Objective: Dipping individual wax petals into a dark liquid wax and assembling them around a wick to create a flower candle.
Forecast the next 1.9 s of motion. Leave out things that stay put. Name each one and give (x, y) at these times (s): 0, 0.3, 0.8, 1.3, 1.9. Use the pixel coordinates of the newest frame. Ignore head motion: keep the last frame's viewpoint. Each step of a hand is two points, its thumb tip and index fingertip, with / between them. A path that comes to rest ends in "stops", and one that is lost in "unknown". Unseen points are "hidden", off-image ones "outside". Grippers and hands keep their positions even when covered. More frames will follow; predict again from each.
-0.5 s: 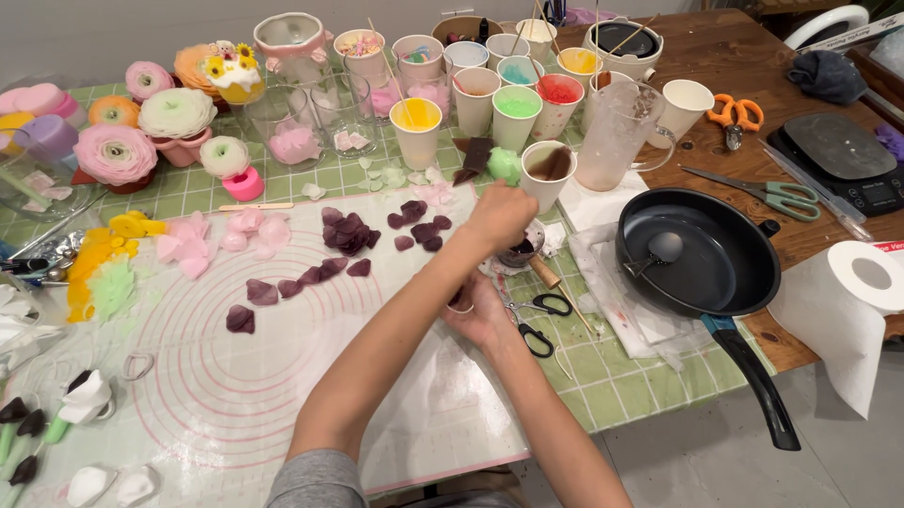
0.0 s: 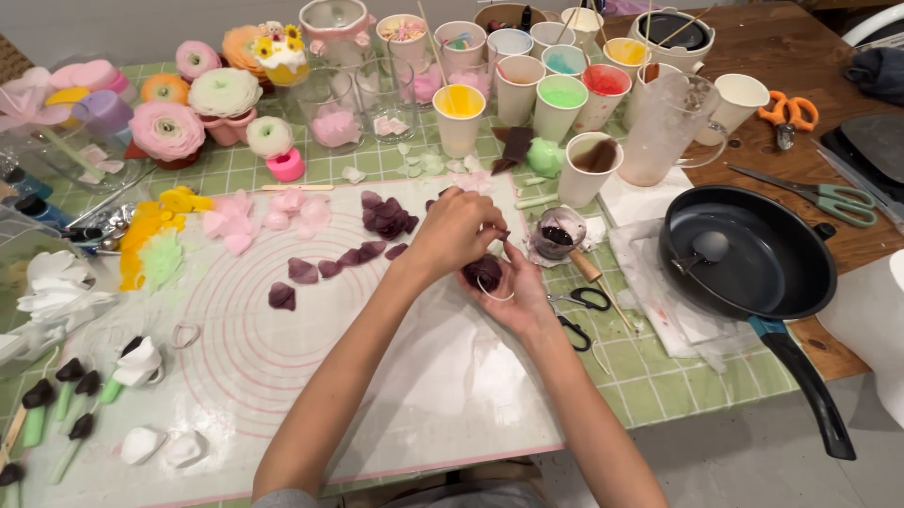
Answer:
left hand: (494, 236)/(500, 233) (480, 253)/(482, 252) (477, 262)/(484, 259) (478, 262)/(486, 259) (476, 244)/(483, 228)

